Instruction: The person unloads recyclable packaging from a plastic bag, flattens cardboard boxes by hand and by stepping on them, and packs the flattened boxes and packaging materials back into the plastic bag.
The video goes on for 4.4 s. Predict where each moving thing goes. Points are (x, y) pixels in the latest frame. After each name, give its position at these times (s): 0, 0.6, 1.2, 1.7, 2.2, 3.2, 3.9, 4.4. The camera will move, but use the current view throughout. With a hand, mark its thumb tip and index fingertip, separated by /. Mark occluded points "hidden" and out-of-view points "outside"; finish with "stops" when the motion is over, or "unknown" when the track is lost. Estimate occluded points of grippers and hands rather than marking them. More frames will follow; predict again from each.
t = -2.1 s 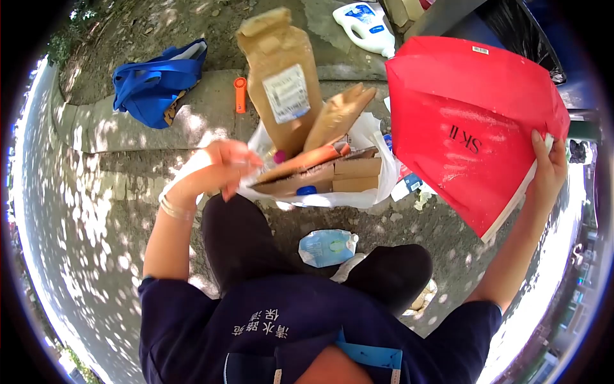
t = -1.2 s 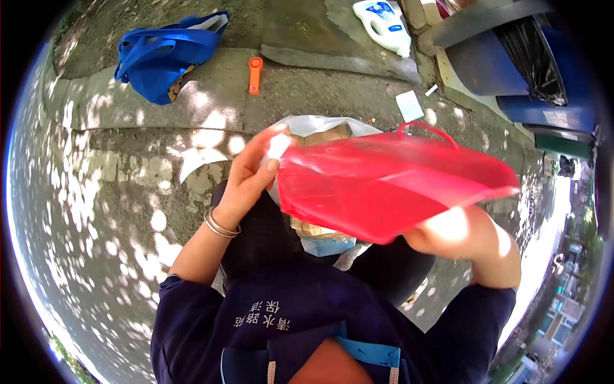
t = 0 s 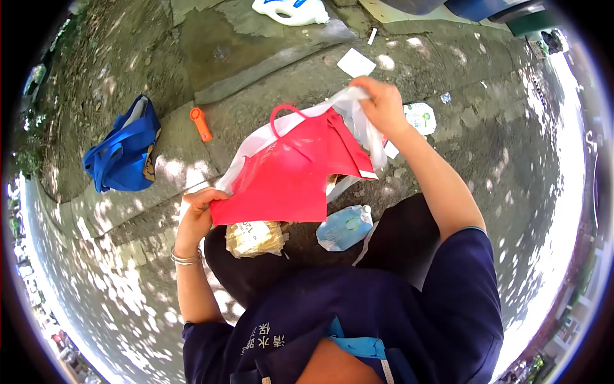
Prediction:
red paper shopping bag: (286, 175) (311, 128) (312, 110) stops
white plastic bag of packaging: (302, 154) (330, 167) (333, 169) (330, 167) (330, 165) (315, 163) (328, 167) (335, 163)
flattened brown cardboard box with label: hidden hidden (458, 238) (455, 236) (484, 175) (308, 193) (272, 167) (276, 159)
left hand: (219, 206)/(226, 201) (250, 154)/(256, 137) (238, 195)/(224, 169) (226, 186)/(216, 172) (254, 180)/(230, 162) (278, 204)/(268, 176) (270, 215)/(231, 168) (240, 193)/(220, 168)
right hand: (363, 92)/(356, 82) (386, 104)/(380, 91) (449, 209)/(467, 210) (436, 241)/(449, 231) (512, 196)/(512, 184) (411, 197)/(394, 194) (300, 175)/(289, 170) (411, 90)/(407, 81)

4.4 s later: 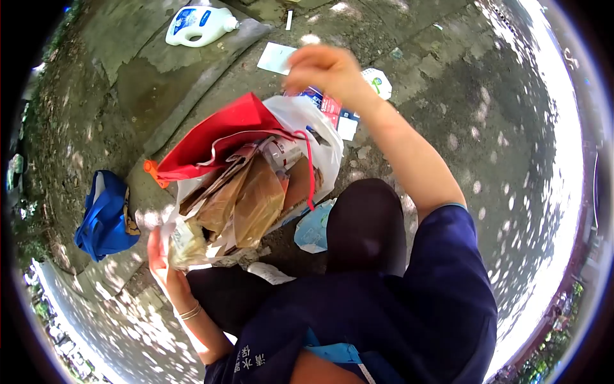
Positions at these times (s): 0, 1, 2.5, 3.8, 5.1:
white plastic bag of packaging: (259, 182) (264, 184) (246, 196) (255, 174) (191, 230)
bunch of red and blue flattened packaging: (330, 109) (313, 102) (210, 182) (215, 183) (215, 183)
white and green refill pouch: (377, 84) (377, 84) (377, 84) (282, 65) (202, 177)
white paper card: (276, 58) (276, 58) (276, 58) (293, 55) hidden
left hand: (172, 247)/(156, 227) (209, 231)/(204, 220) (143, 241)/(130, 220) (165, 235)/(149, 217) (155, 254)/(140, 224)
right hand: (294, 77)/(287, 68) (318, 110)/(324, 102) (230, 185)/(217, 171) (287, 63)/(288, 54) (204, 180)/(199, 179)

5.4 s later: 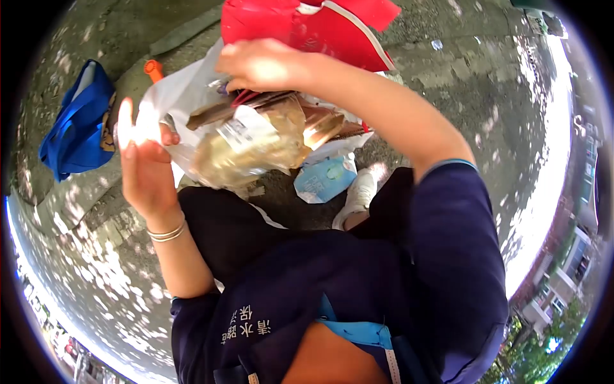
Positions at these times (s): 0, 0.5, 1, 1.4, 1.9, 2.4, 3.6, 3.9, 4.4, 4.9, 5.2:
white plastic bag of packaging: (259, 110) (288, 104) (266, 105) (250, 115) (252, 124) (246, 130) (253, 101) (256, 88) (249, 94) (248, 106) (247, 115)
white and green refill pouch: (221, 84) (251, 72) (251, 72) (251, 72) (251, 72) (251, 72) hidden hidden hidden hidden hidden
light blue refill pouch: (324, 179) (320, 181) (377, 171) (264, 55) (244, 75) (216, 93) stops
left hand: (129, 142)/(134, 100) (145, 122)/(147, 89) (142, 131)/(143, 102) (146, 149)/(141, 122) (117, 166)/(117, 133) (109, 195)/(102, 177) (138, 193)/(125, 182) (151, 188)/(135, 177) (157, 193)/(150, 188) (161, 201)/(145, 192) (160, 201)/(148, 187)
right hand: (227, 81)/(228, 69) (338, 174)/(330, 161) (407, 163)/(391, 151) (337, 64)/(333, 52) (263, 82)/(277, 66) (382, 86)/(385, 71) outside outside outside outside (350, 40)/(341, 29)

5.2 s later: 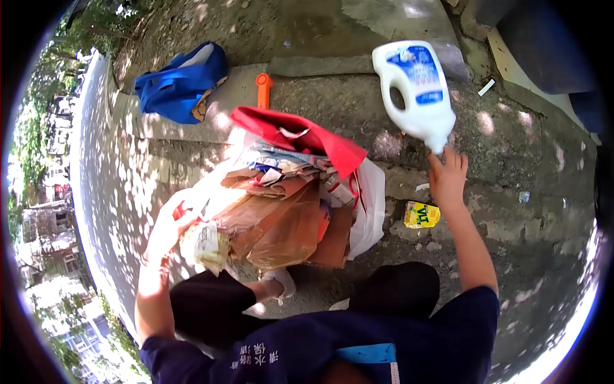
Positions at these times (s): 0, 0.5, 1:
red paper shopping bag: (302, 136) (302, 136) (296, 201)
white plastic bag of packaging: (293, 202) (270, 218) (264, 235)
white detergent bottle with blue label: (415, 92) (400, 140) (404, 150)
left hand: (198, 212)/(197, 194) (197, 149)/(192, 113) (231, 205)/(235, 199)
right hand: (437, 168)/(434, 153) (411, 185)/(429, 173) (390, 180)/(406, 174)

